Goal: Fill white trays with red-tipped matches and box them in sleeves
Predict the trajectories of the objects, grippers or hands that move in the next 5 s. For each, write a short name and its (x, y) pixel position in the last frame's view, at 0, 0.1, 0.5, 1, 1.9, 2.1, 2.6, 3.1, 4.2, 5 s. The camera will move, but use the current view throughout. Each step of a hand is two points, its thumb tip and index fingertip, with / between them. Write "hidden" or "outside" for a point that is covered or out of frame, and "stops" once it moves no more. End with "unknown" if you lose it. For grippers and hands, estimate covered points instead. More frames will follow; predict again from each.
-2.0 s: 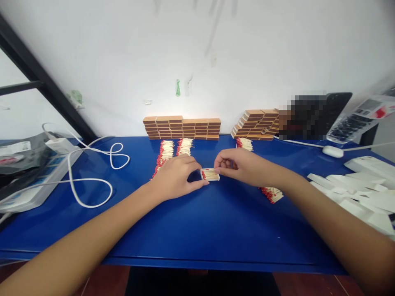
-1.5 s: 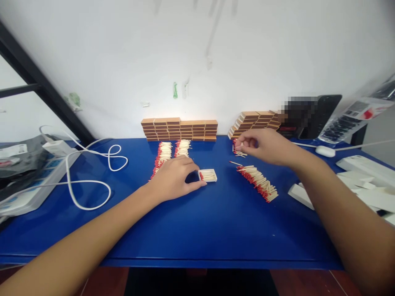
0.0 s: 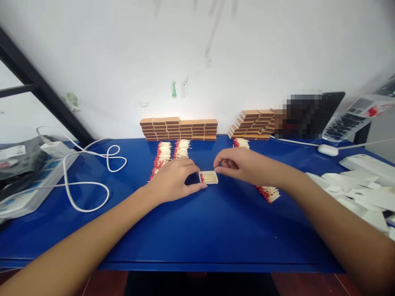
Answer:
red-tipped match: hidden hidden hidden hidden hidden hidden (240, 152) (241, 152) (209, 172) (209, 174)
right hand: (217, 168)/(221, 171) (231, 153)/(235, 155) (243, 156)/(247, 156) unknown

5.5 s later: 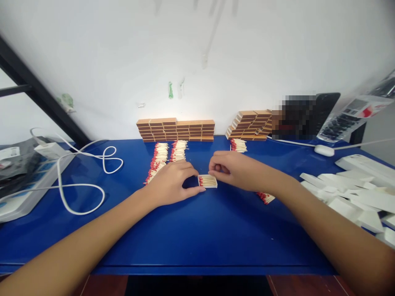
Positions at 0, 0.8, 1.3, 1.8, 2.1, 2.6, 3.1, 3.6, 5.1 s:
red-tipped match: hidden (241, 151) (211, 171) hidden hidden hidden hidden hidden hidden
red-tipped match: hidden hidden hidden hidden hidden (237, 154) (238, 154) (214, 164) hidden
right hand: (213, 170)/(217, 174) (244, 152)/(246, 153) (216, 176)/(219, 175) (213, 176)/(216, 177) (241, 148)/(242, 149) (242, 156)/(241, 157) (239, 157)/(240, 158) (216, 163)/(220, 167) (234, 154)/(239, 159)

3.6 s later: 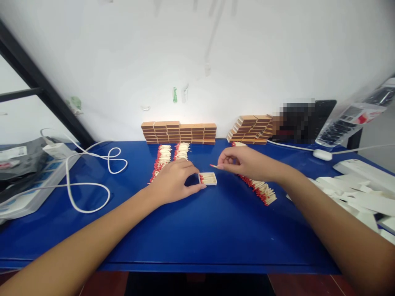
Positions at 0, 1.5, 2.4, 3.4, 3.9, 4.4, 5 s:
red-tipped match: hidden (232, 158) (208, 177) hidden hidden hidden hidden
red-tipped match: hidden hidden hidden (236, 160) (234, 162) (205, 175) hidden
right hand: (218, 166)/(221, 169) (235, 157)/(239, 162) (214, 176)/(218, 181) (239, 163)/(241, 164) (235, 163)/(238, 166) (211, 175)/(214, 179) (214, 172)/(217, 176)

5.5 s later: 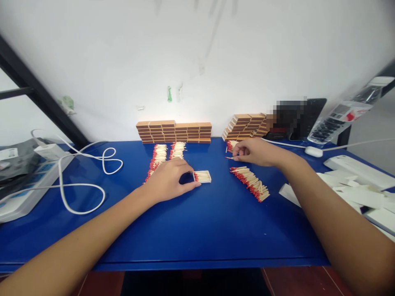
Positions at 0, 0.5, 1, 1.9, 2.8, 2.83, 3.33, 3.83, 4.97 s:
red-tipped match: (231, 158) (217, 161) (203, 174) hidden hidden hidden hidden hidden hidden
red-tipped match: hidden hidden hidden (235, 153) (233, 154) (234, 155) (234, 156) (234, 156) (228, 159)
right hand: (235, 159)/(235, 159) (218, 163)/(226, 167) (206, 175)/(211, 178) (239, 155)/(238, 156) (237, 154)/(237, 155) (238, 154)/(237, 155) (236, 154)/(234, 154) (235, 156)/(238, 158) (227, 160)/(237, 164)

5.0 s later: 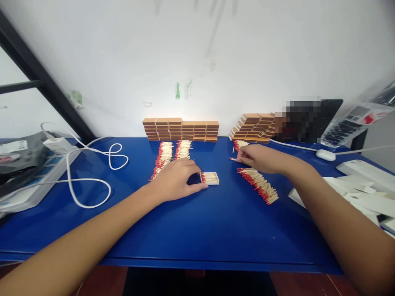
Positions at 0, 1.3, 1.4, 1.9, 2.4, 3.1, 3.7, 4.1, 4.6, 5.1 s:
white tray filled with matches: (210, 178) (211, 179) (211, 180) (211, 180) (210, 179) (208, 179) (203, 165) (200, 158) (201, 158) hidden
orange matchbox sleeve: hidden hidden hidden hidden hidden (256, 110) (219, 152) (218, 152) (215, 154) (207, 164)
orange matchbox sleeve: hidden hidden hidden hidden hidden (254, 116) (219, 157) stops
red-tipped match: (235, 160) (210, 175) (210, 175) (211, 176) hidden hidden hidden hidden hidden hidden
left hand: (207, 186)/(200, 179) (208, 185)/(205, 174) (208, 185)/(206, 175) (208, 186)/(206, 180) (209, 189)/(205, 175) (208, 188)/(203, 179) (203, 170)/(199, 164) (200, 164)/(193, 159) (200, 166)/(197, 156) (205, 179)/(202, 161)
right hand: (233, 160)/(244, 165) (213, 175)/(217, 177) (213, 175)/(216, 178) (212, 178)/(216, 178) (223, 134)/(228, 143) (250, 117)/(250, 114) (220, 161)/(219, 154) (219, 161)/(218, 152) (215, 161)/(214, 150) (206, 173)/(203, 163)

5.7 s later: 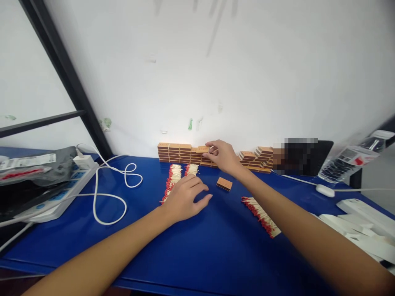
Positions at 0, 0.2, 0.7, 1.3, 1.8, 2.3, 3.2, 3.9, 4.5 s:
empty white tray: hidden hidden hidden hidden (310, 215) (254, 178) (218, 191) stops
left hand: (211, 194)/(209, 192) (211, 193)/(209, 192) (212, 195)/(209, 193) (215, 201)/(212, 199) (215, 202)/(212, 199) (215, 200)/(214, 193) (212, 197)/(210, 188) stops
right hand: (204, 154)/(204, 147) (199, 151)/(200, 146) (199, 150)/(201, 149) (286, 172)/(294, 175) (303, 217)/(310, 212) (251, 177)/(246, 170) (257, 178)/(260, 178) (252, 188)/(255, 188) (250, 188)/(255, 187)

